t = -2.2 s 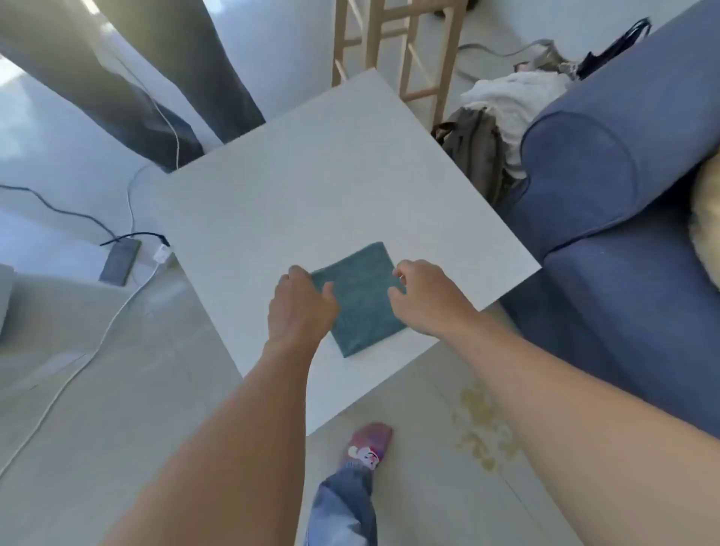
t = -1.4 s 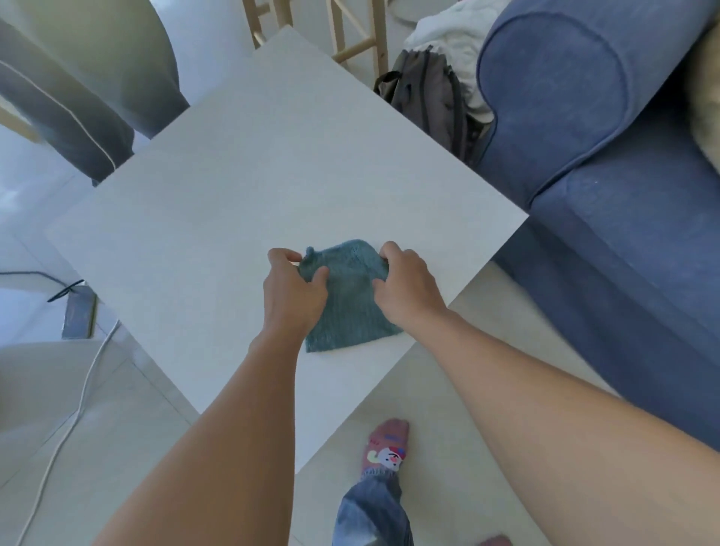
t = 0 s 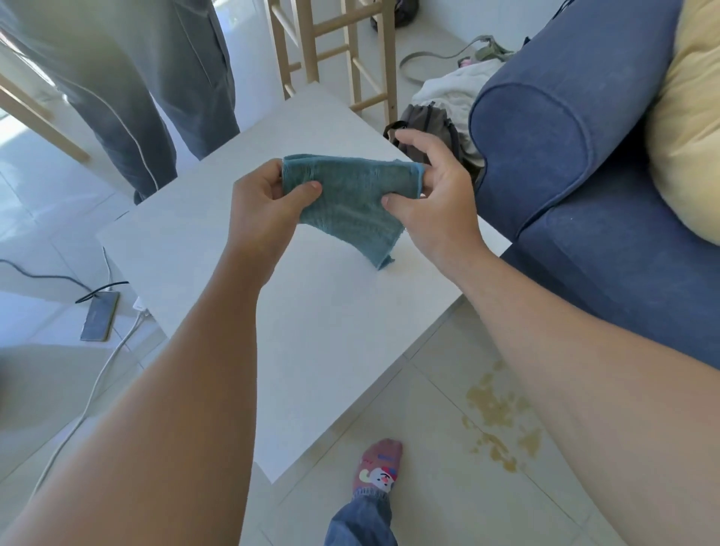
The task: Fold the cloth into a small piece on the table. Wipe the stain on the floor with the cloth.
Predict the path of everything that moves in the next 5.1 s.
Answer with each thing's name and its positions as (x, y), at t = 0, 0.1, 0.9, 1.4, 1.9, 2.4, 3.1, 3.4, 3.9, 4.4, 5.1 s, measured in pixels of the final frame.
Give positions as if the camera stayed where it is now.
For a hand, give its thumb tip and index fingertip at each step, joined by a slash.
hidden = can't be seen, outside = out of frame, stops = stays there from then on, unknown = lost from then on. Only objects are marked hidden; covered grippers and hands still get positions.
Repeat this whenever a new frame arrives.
teal cloth: (352, 200) (353, 213) (354, 305) (362, 311) (355, 314) (350, 304) (585, 357) (697, 468) (629, 481) (572, 487) (577, 463)
left hand: (311, 190)/(315, 177) (314, 222)/(320, 202) (308, 320)/(342, 315) (338, 327)/(349, 311) (304, 269)/(302, 272) (340, 363)/(341, 349) (568, 344)/(563, 338) (676, 428)/(679, 426) (605, 468)/(605, 466) (556, 482)/(555, 480) (583, 423)/(582, 408)
right hand: (388, 204)/(394, 150) (390, 229)/(391, 173) (375, 349)/(372, 345) (386, 383)/(374, 380) (386, 373)/(374, 367) (372, 345)/(374, 347) (641, 354)/(631, 353) outside (645, 498)/(640, 504) (572, 519)/(570, 511) (574, 466)/(597, 452)

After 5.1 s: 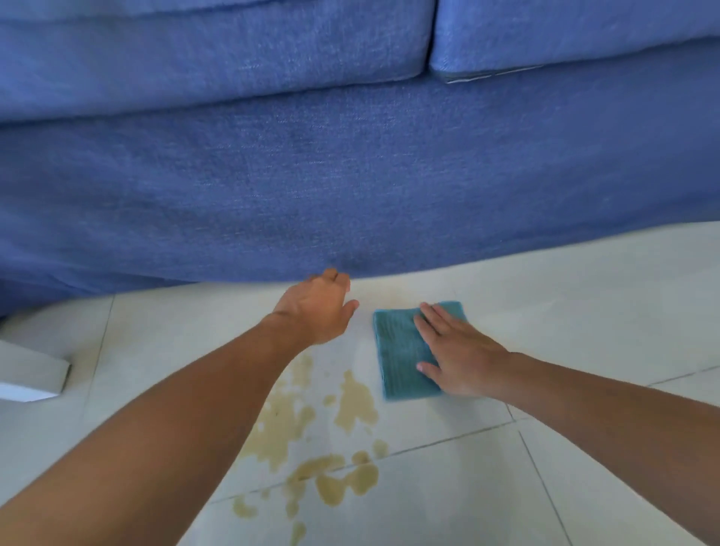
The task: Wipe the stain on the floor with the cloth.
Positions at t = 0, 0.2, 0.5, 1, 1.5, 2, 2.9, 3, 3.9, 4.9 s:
teal cloth: (419, 350) (419, 348) (419, 346) (400, 389) (412, 394) (349, 406) (289, 481) (323, 472) (306, 415) (234, 372)
left hand: (355, 298)/(343, 285) (352, 322)/(343, 301) (300, 368)/(301, 331) (187, 449)/(179, 405) (171, 447)/(176, 405) (172, 448)/(175, 406) (167, 443)/(175, 404) (171, 448)/(179, 408) (145, 455)/(150, 408) (175, 471)/(145, 407)
right hand: (416, 358)/(417, 311) (418, 355)/(416, 313) (397, 357)/(408, 314) (372, 396)/(390, 347) (385, 399)/(406, 356) (318, 413)/(338, 363) (239, 509)/(281, 440) (275, 488)/(323, 431) (278, 417)/(295, 370) (197, 387)/(205, 343)

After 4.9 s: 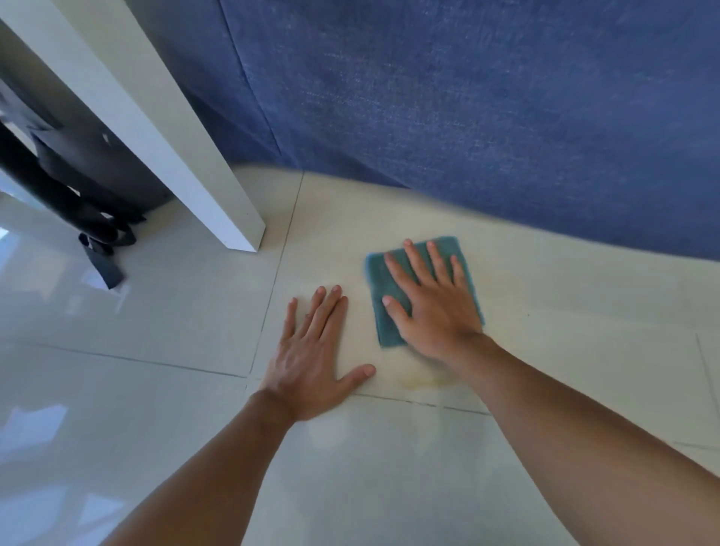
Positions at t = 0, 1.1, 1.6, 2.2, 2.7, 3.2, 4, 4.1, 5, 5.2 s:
teal cloth: (424, 292) (432, 380) (534, 405) (478, 268) (413, 280) (407, 380) (433, 347) (495, 305) (370, 299) (393, 349)
left hand: (371, 364)/(341, 295) (350, 416)/(314, 311) (354, 415)/(318, 315) (357, 411)/(317, 303) (351, 397)/(311, 300) (348, 403)/(310, 302) (346, 378)/(314, 304) (349, 385)/(317, 305) (326, 351)/(294, 293) (321, 351)/(293, 295)
right hand: (390, 294)/(396, 253) (399, 386)/(410, 334) (492, 399)/(519, 357) (443, 260)/(466, 228) (371, 284)/(382, 245) (374, 400)/(366, 346) (393, 355)/(405, 308) (458, 299)/(479, 265) (332, 304)/(337, 263) (353, 356)/(361, 310)

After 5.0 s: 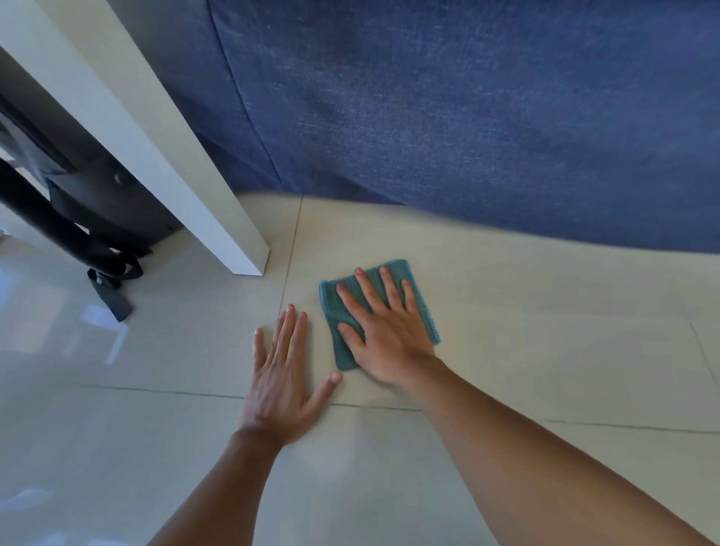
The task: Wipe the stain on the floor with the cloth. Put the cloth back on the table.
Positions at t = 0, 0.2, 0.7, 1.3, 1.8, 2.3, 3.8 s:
teal cloth: (378, 315) (405, 363) (559, 347) (370, 289) (490, 462) (488, 449) (463, 363)
left hand: (341, 369)/(304, 314) (335, 369)/(303, 317) (343, 368)/(310, 323) (329, 356)/(303, 316) (333, 366)/(306, 326) (370, 375)/(351, 345) (427, 360)/(434, 306)
right hand: (342, 322)/(343, 282) (367, 372)/(370, 327) (521, 328)/(553, 301) (336, 299)/(340, 261) (448, 463)/(467, 408) (460, 422)/(476, 386) (483, 360)/(480, 337)

